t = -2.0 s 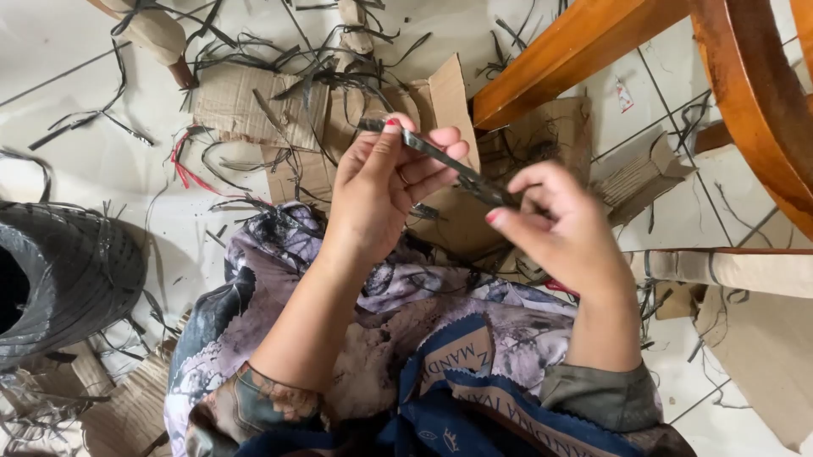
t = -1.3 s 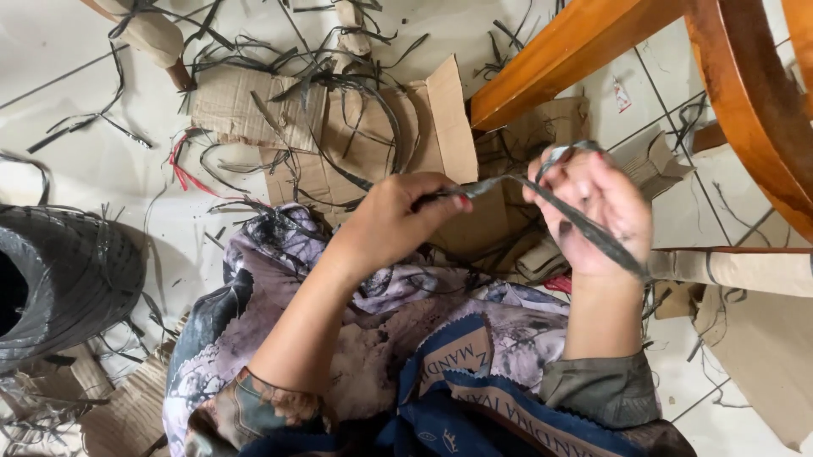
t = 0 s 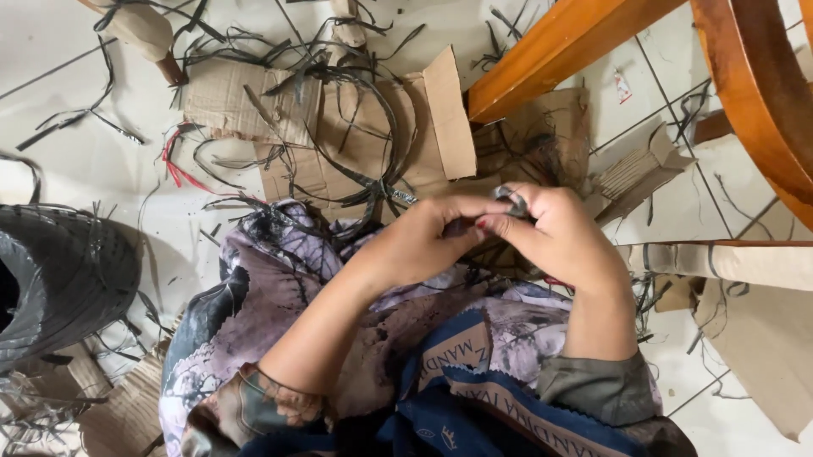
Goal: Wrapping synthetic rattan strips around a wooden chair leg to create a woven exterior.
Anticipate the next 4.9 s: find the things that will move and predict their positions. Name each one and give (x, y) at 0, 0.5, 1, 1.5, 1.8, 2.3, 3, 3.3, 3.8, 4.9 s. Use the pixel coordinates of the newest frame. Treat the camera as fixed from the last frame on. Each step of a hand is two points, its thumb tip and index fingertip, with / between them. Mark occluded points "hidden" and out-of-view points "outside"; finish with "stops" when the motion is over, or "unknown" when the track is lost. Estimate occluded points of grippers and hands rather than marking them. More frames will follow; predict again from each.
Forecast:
black plastic strip: (346, 170) (346, 170) (353, 177) (378, 165) (443, 165) (482, 178) (478, 216) (474, 210) (465, 185) (430, 190)
left hand: (477, 233)/(510, 210) (384, 218)/(405, 201) (377, 209)/(403, 196) (441, 175)/(447, 166) (467, 176)/(452, 163) (453, 173)/(451, 140) (461, 188)/(459, 149) (457, 172)/(448, 131) (447, 161)/(434, 125) (324, 95)/(342, 150)
right hand: (476, 222)/(492, 218) (489, 286)/(486, 214) (426, 240)/(422, 206) (457, 222)/(457, 171) (454, 202)/(465, 168) (486, 176)/(500, 167) (511, 163)/(530, 154) (489, 174)/(512, 137) (464, 190)/(475, 178) (465, 196)/(481, 207)

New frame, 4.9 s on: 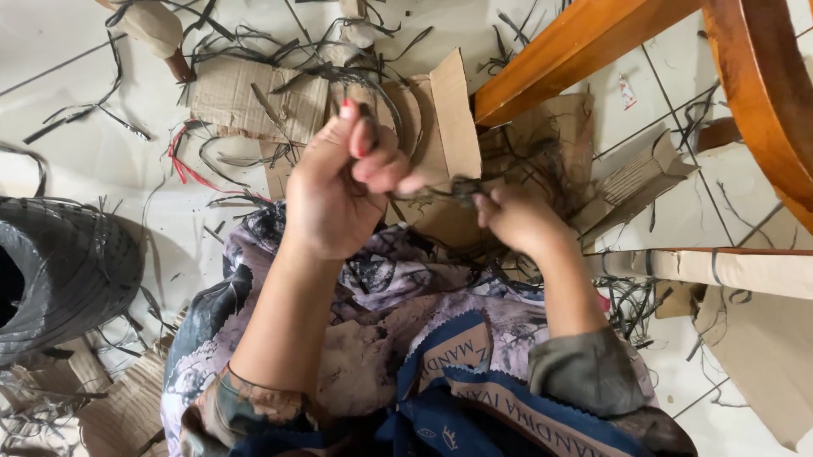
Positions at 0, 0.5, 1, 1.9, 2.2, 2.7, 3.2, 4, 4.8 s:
black plastic strip: (438, 192) (535, 146) (529, 175) (479, 214) (475, 205) (489, 206) (489, 210) (503, 208) (497, 200)
left hand: (339, 97)/(355, 150) (474, 190)/(478, 192) (493, 255)/(483, 235) (486, 196)/(487, 175) (479, 180)/(481, 173) (489, 187)/(491, 202) (490, 193)/(492, 205) (507, 228)/(504, 202) (501, 217)/(494, 192)
right hand: (471, 200)/(486, 211) (537, 140)/(521, 166) (517, 174)/(508, 207) (445, 232)/(455, 267) (443, 256)/(471, 270) (504, 203)/(513, 172) (506, 193)/(506, 195) (491, 201)/(487, 215) (505, 189)/(510, 193)

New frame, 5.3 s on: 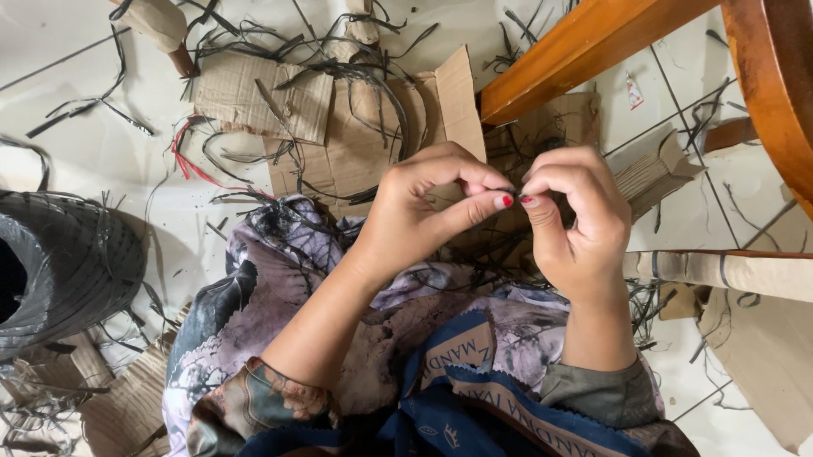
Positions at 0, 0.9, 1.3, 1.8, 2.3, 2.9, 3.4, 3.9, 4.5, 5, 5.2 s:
black plastic strip: (513, 196) (492, 203) (478, 171) (446, 197) (503, 240) (509, 208) (413, 204) (510, 174) (442, 172) (461, 184) (493, 150)
left hand: (509, 203)/(502, 185) (497, 189)/(500, 187) (463, 145)/(473, 148) (379, 97)/(397, 103) (471, 210)/(458, 192) (460, 256)/(454, 262) (377, 106)/(390, 130) (469, 211)/(469, 166) (417, 123)/(473, 118) (419, 123)/(446, 101) (419, 122)/(448, 105)
right hand: (523, 177)/(523, 193) (497, 194)/(510, 187) (531, 194)/(541, 192) (484, 257)/(485, 238) (530, 268)/(528, 260) (583, 191)/(586, 204) (471, 230)/(473, 211) (495, 176)/(519, 211) (491, 194)/(498, 190) (496, 185)/(502, 192) (537, 157)/(533, 163)

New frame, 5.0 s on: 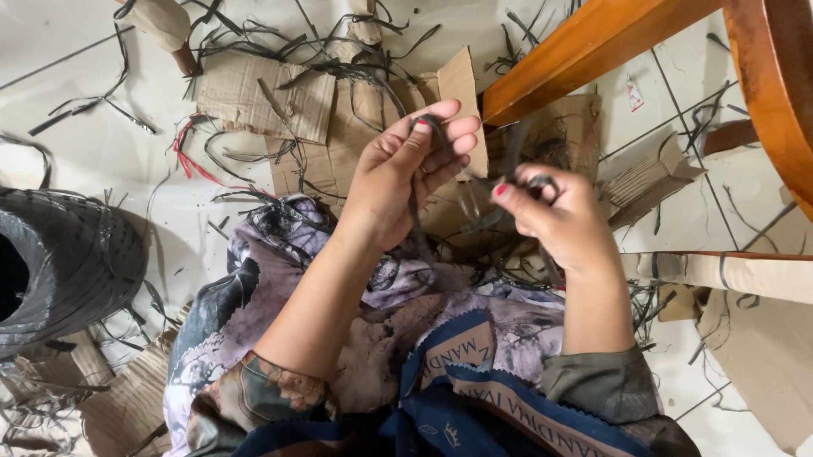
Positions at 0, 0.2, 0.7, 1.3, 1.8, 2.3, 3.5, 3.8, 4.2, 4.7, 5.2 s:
black plastic strip: (464, 184) (496, 150) (509, 188) (545, 236) hidden hidden hidden hidden hidden hidden hidden
black plastic strip: hidden hidden hidden hidden hidden hidden (476, 193) (493, 191) (490, 188) (489, 184) (502, 213)
left hand: (423, 123)/(450, 102) (423, 122)/(452, 105) (438, 132)/(468, 116) (411, 165)/(422, 110) (406, 186)/(433, 172) (393, 193)/(383, 194) (471, 151)/(470, 138) (486, 195)/(479, 184) (487, 184)/(480, 177) (479, 180)/(478, 177) (488, 205)/(492, 176)
right hand: (498, 185)/(505, 192) (540, 158)/(536, 163) (573, 174)/(578, 202) (561, 255)/(566, 244) (465, 256)/(467, 231) (447, 259)/(472, 252) (471, 221)/(481, 206) (489, 198)/(506, 190) (486, 197)/(507, 185) (486, 199)/(502, 190) (506, 197)/(514, 200)

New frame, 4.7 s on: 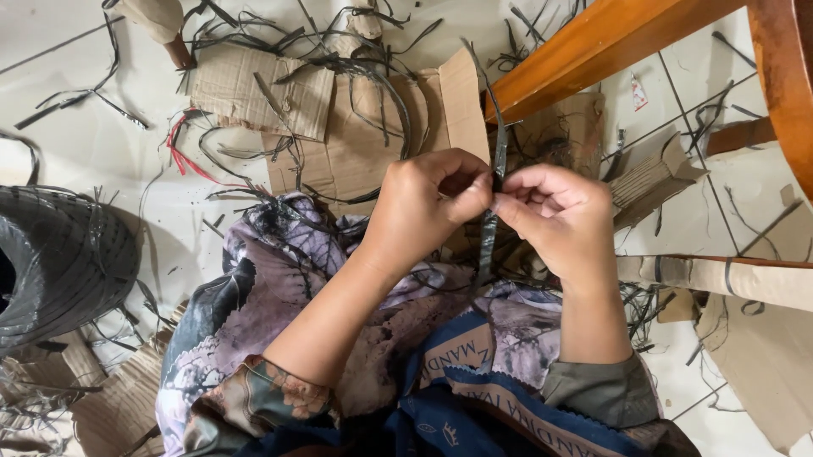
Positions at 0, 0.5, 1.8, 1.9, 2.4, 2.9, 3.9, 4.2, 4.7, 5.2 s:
black plastic strip: (495, 184) (509, 214) (511, 176) (510, 176) (514, 181) (511, 183) (487, 166) (499, 172) (500, 186) (495, 186)
left hand: (486, 181)/(485, 177) (496, 206)/(499, 177) (493, 197)/(493, 139) (492, 196)/(492, 140) (493, 197)/(491, 142) (493, 194)/(486, 142) (477, 155)/(484, 153) (498, 182)/(494, 167) (494, 174)/(495, 162) (504, 187)/(500, 164)
right hand: (491, 200)/(507, 190) (512, 198)/(520, 201) (513, 190)/(502, 189) (510, 189)/(496, 190) (513, 191)/(504, 182) (519, 190)/(522, 183) (485, 213)/(493, 202) (502, 207)/(509, 195) (508, 214)/(521, 184) (524, 170)/(526, 178)

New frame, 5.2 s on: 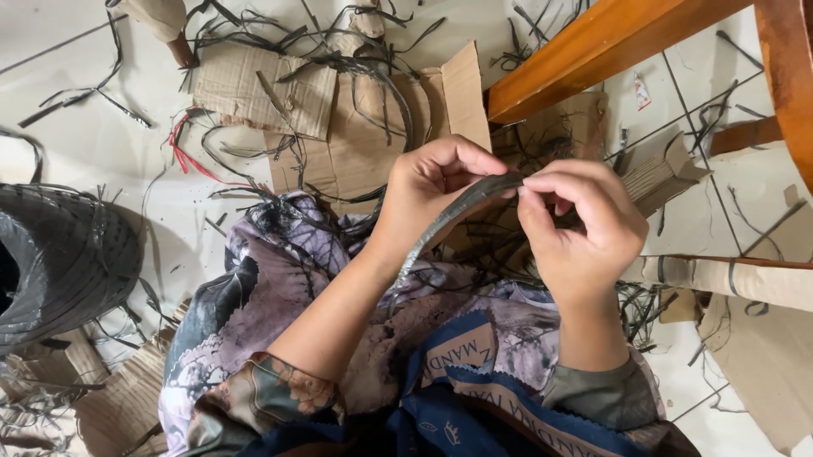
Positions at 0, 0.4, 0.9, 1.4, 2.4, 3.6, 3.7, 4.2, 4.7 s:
black plastic strip: (495, 185) (521, 180) (524, 172) (511, 178) (510, 183) (512, 181) (511, 181) (512, 186) (515, 181)
left hand: (505, 187)/(501, 163) (496, 165)/(501, 151) (506, 182)/(502, 133) (500, 192)/(493, 132) (506, 194)/(494, 158) (497, 198)/(501, 176) (497, 201)/(502, 178) (497, 206)/(504, 186) (509, 199)/(498, 183)
right hand: (525, 170)/(527, 177) (534, 181)/(534, 192) (526, 191)/(543, 180) (526, 184)/(534, 178) (537, 185)/(530, 185) (523, 204)/(532, 186) (523, 204)/(532, 186) (526, 212)/(530, 196) (541, 196)/(537, 191)

